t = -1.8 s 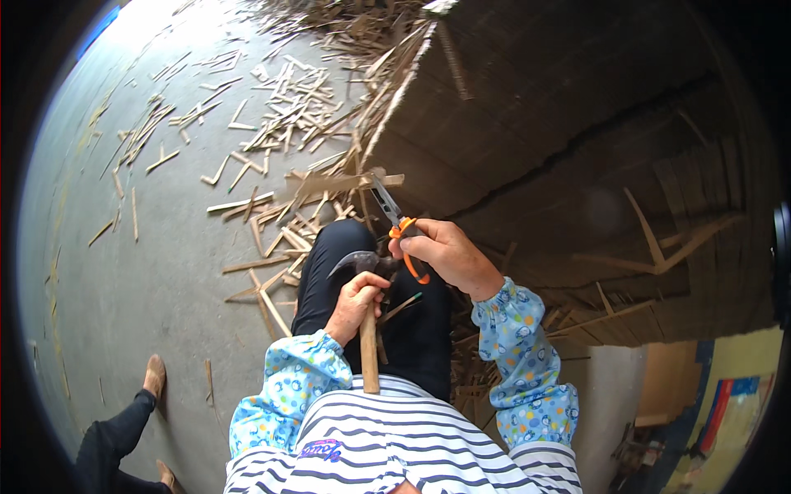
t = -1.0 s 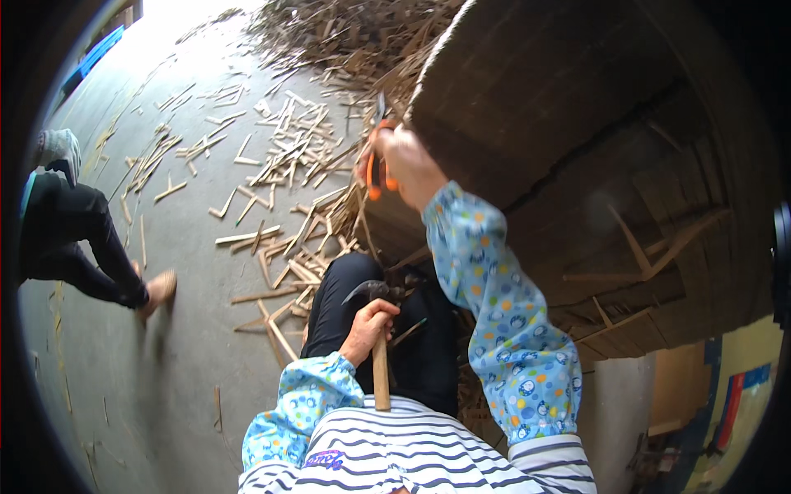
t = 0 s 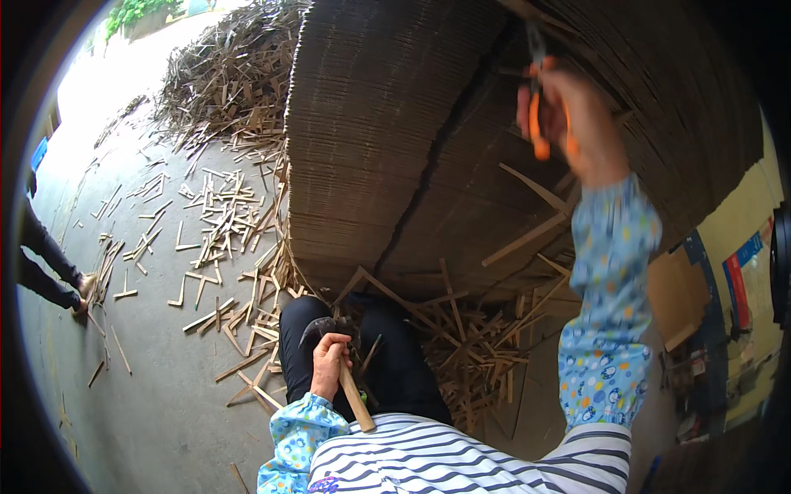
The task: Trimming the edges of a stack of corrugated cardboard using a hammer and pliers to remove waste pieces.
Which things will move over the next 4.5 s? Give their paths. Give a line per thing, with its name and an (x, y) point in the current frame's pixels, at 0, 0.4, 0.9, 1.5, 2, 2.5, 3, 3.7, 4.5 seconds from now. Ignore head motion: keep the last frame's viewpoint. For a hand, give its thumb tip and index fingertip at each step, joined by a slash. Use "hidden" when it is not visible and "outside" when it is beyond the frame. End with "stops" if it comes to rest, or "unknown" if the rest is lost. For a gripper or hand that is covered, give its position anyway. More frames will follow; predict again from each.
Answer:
claw hammer with wooden handle: (341, 368) (330, 359) (311, 257) (320, 223) (309, 151) (474, 56) (404, 46) (422, 53) outside
orange-handled long-nose pliers: (541, 77) (476, 155) (318, 257) (336, 266) (239, 158) (175, 216) (140, 237) (125, 252) (128, 268)
left hand: (341, 345)/(347, 342) (329, 337)/(335, 330) (306, 271)/(331, 265) (317, 192)/(345, 210) (262, 154)/(264, 174) (196, 192)/(206, 207) (159, 216)/(164, 230) (136, 245)/(141, 258) (142, 260)/(145, 277)
right hand: (548, 70)/(526, 82) (484, 166)/(460, 171) (338, 276)/(331, 259) (379, 231)/(356, 270) (312, 188)/(338, 225) (425, 71)/(456, 89) (358, 74)/(363, 87) (358, 90)/(372, 102) outside

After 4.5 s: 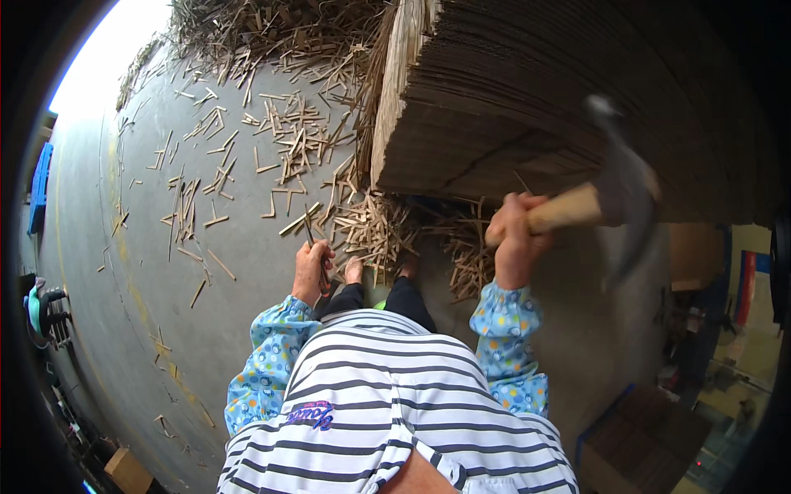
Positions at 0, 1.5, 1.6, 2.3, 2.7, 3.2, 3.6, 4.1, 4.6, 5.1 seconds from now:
claw hammer with wooden handle: (587, 204) (605, 191) (572, 160) (542, 155) (552, 126) (627, 112) (688, 145) (695, 235) (633, 133) (643, 161)
orange-handled long-nose pliers: (315, 249) (326, 253) (326, 254) (328, 261) (330, 253) (325, 249) (322, 252) (328, 249) stops
left hand: (325, 244)/(328, 251) (331, 242)/(333, 248) (333, 242)/(335, 248) (332, 244)/(334, 250) (335, 239)/(336, 245) (330, 236)/(332, 242) (327, 234)/(331, 239) (332, 229)/(334, 234) stops
right hand: (508, 197)/(511, 208) (537, 181)/(539, 191) (525, 181)/(526, 190) (503, 188)/(511, 197) (514, 172)/(520, 186) (537, 161)/(546, 175) (587, 163)/(591, 175) (636, 174)/(631, 189) (577, 164)/(581, 177) (581, 189)/(588, 202)

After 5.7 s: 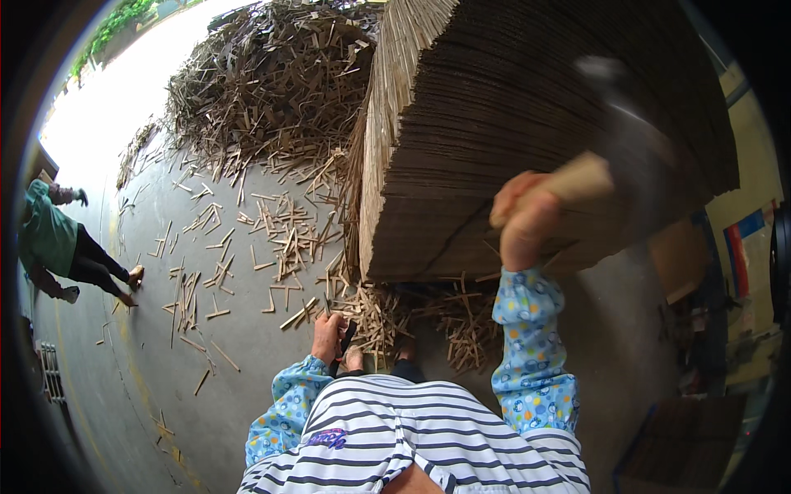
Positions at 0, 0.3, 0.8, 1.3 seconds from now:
claw hammer with wooden handle: (593, 173) (626, 176) (532, 126) (535, 122)
orange-handled long-nose pliers: (337, 330) (330, 336) (334, 336) (323, 347)
left hand: (339, 317)/(341, 320) (326, 321)/(330, 328) (334, 320)/(336, 324) (321, 324)/(323, 328)
right hand: (548, 193)/(515, 196) (558, 185)/(518, 197) (519, 162)/(502, 189) (533, 167)/(517, 202)

